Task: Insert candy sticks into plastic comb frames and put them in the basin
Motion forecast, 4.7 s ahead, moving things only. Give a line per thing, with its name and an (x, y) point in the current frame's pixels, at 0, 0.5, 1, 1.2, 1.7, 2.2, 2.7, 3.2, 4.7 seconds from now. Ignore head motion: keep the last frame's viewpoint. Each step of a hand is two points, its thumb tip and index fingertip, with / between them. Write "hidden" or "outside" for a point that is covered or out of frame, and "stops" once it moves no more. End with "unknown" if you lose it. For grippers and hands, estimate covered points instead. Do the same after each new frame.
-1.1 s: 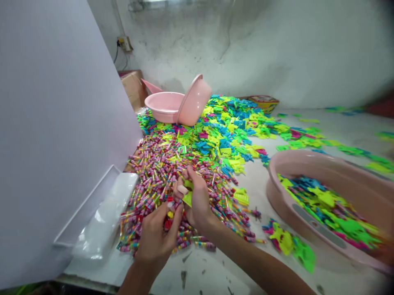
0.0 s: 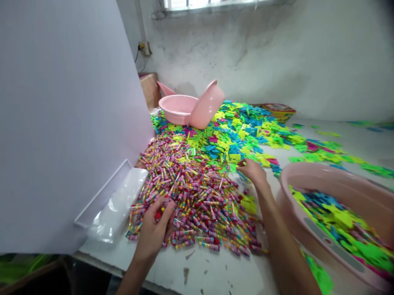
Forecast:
yellow plastic comb frame: hidden hidden (233, 161) (214, 174) (200, 193) (204, 190) (204, 192) (197, 203) (187, 203)
blue plastic comb frame: hidden hidden (223, 169) (200, 190) (189, 184) (192, 189) (192, 192) (191, 194) (181, 192)
bunch of candy sticks: (159, 215) (162, 220) (173, 205) (172, 197) (162, 202) (159, 208) (161, 211) (162, 215) (155, 211)
left hand: (176, 202)/(172, 214) (180, 205)/(176, 221) (193, 200)/(185, 204) (191, 190)/(185, 194) (178, 186)/(175, 200) (179, 196)/(174, 205) (179, 199)/(176, 204) (177, 203)/(174, 210) (172, 197)/(169, 208)
right hand: (237, 168)/(238, 165) (232, 167)/(233, 164) (219, 165)/(220, 163) (196, 181)/(194, 181) (186, 171)/(182, 172) (186, 175)/(185, 176) (187, 176)/(185, 183) (187, 176)/(183, 185) (181, 176)/(180, 179)

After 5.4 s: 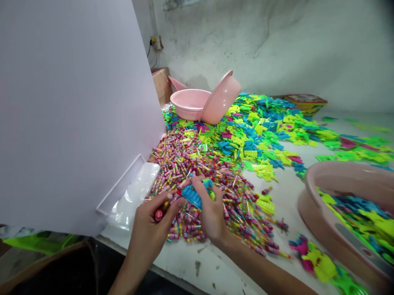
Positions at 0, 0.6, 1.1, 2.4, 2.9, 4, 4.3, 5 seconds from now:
yellow plastic comb frame: (211, 195) (213, 205) (206, 203) (207, 184) (202, 187) (200, 193) (197, 196) (199, 198)
blue plastic comb frame: (195, 194) (196, 204) (192, 202) (197, 172) (184, 184) (182, 190) (178, 192) (178, 194)
bunch of candy sticks: (162, 211) (163, 221) (162, 216) hidden (166, 179) hidden hidden hidden
left hand: (182, 201)/(180, 206) (181, 211)/(183, 201) (178, 209)/(179, 214) (178, 180)/(177, 182) (170, 182)/(171, 187) (184, 200)/(171, 188) (180, 202)/(167, 192) (179, 203)/(172, 198)
right hand: (194, 179)/(188, 186) (196, 186)/(186, 198) (191, 185)/(192, 186) (196, 167)/(197, 165) (182, 180)/(183, 179) (181, 182)/(182, 185) (176, 187)/(178, 190) (176, 189)/(178, 192)

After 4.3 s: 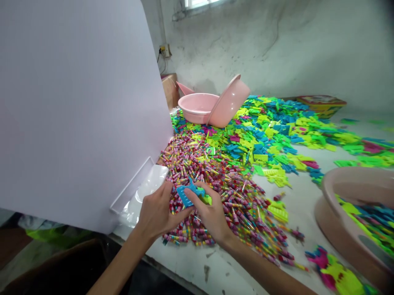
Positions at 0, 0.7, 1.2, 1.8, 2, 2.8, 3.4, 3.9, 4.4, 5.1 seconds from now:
yellow plastic comb frame: (207, 199) (208, 201) (208, 199) (207, 203) (206, 203) (208, 203) (205, 210) (199, 218) (202, 210) (213, 189)
blue plastic comb frame: (188, 194) (188, 196) (188, 195) (188, 196) (187, 198) (187, 198) (184, 204) (181, 210) (185, 203) (201, 188)
left hand: (190, 205)/(176, 194) (188, 205)/(182, 200) (192, 211)/(173, 192) (191, 207)/(174, 195) (191, 207)/(174, 200) (168, 191)/(174, 205) (185, 218)/(173, 205) (179, 226)/(168, 213) (178, 215)/(170, 206) (198, 199)/(192, 194)
right hand: (186, 189)/(188, 193) (186, 191)/(188, 194) (187, 189)/(190, 191) (187, 190)/(189, 194) (185, 193)/(188, 197) (187, 192)/(189, 193) (182, 199)/(184, 204) (178, 206)/(179, 208) (182, 198)/(184, 200) (198, 179)/(196, 169)

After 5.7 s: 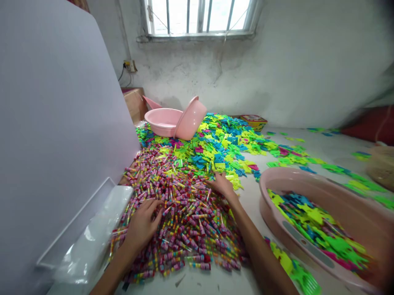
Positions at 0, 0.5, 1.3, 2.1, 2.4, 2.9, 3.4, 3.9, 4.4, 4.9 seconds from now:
yellow plastic comb frame: hidden hidden hidden (172, 209) (161, 219) (165, 217) (161, 224) (167, 217) (171, 217) (168, 224)
blue plastic comb frame: hidden hidden hidden (165, 215) (154, 223) (155, 227) (153, 225) (159, 228) (162, 229) (159, 226)
green plastic comb frame: hidden hidden (184, 186) (145, 217) (135, 219) (131, 224) (128, 232) (134, 231) (136, 229) (135, 236)
bunch of candy sticks: hidden hidden hidden (121, 234) (113, 253) (100, 251) (105, 252) (116, 241) (118, 230) (118, 234)
left hand: (162, 209)/(164, 204) (161, 211)/(163, 207) (155, 211)/(156, 208) (127, 234)/(121, 220) (129, 238)/(129, 231) (112, 246)/(116, 236) (120, 243)/(124, 237) (118, 243)/(128, 235) (149, 245)/(126, 221) (142, 247)/(122, 238)
right hand: (206, 181)/(212, 174) (208, 180)/(215, 179) (185, 188)/(186, 181) (149, 209)/(153, 204) (137, 219)/(138, 204) (136, 225)/(140, 214) (131, 233)/(136, 226) (140, 219)/(144, 217) (144, 219)/(145, 211) (139, 226)/(138, 224)

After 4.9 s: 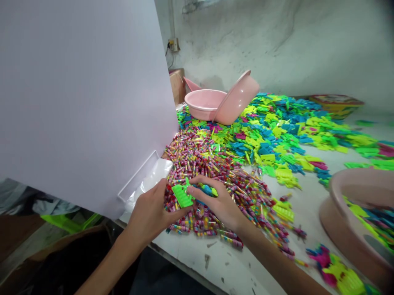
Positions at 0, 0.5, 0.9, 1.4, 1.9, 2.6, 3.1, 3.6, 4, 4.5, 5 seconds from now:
yellow plastic comb frame: (214, 192) (211, 192) (208, 195) (206, 196) (209, 192) (201, 196) (207, 190) hidden hidden hidden hidden
blue plastic comb frame: (205, 192) (204, 192) (201, 194) (199, 195) (203, 190) (196, 195) (201, 192) (230, 176) hidden hidden hidden
green plastic comb frame: (183, 194) (182, 197) (181, 197) (181, 200) (182, 192) (178, 199) (182, 192) (226, 165) (243, 159) hidden hidden
left hand: (187, 205)/(171, 194) (183, 207)/(170, 197) (180, 205)/(168, 197) (180, 208)/(167, 199) (183, 202)/(172, 190) (180, 208)/(169, 199) (183, 205)/(169, 196) (177, 186)/(180, 199) (183, 182)/(192, 172) (193, 198)/(192, 166) (192, 180)/(192, 171)
right hand: (188, 187)/(187, 186) (187, 188)/(186, 190) (184, 191)/(182, 189) (182, 192)/(181, 193) (187, 185)/(185, 185) (180, 192)/(180, 192) (186, 184)/(186, 183) (221, 162)/(215, 151) (245, 161)/(237, 154) (260, 167)/(265, 156) (254, 170)/(257, 165)

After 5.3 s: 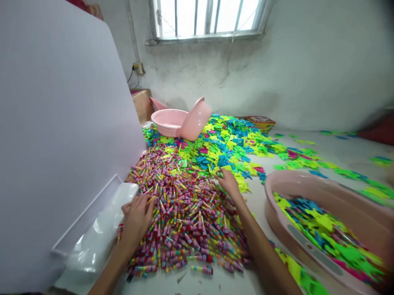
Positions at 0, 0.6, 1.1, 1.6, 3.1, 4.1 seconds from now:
blue plastic comb frame: hidden (174, 202) (170, 226) (165, 235) (161, 219) (171, 216)
green plastic comb frame: hidden (172, 199) (167, 218) (158, 225) (164, 217) (167, 223)
yellow plastic comb frame: hidden (166, 218) (160, 229) (142, 205) (138, 232) (150, 224)
left hand: (153, 201)/(154, 199) (158, 196)/(159, 191) (160, 204)/(158, 204) (131, 192)/(131, 204) (128, 238)/(136, 227) (131, 232)/(138, 222)
right hand: (215, 175)/(216, 172) (161, 198)/(160, 196) (160, 198)/(156, 203) (156, 201)/(151, 204) (143, 218)/(141, 215) (150, 215)/(150, 211)

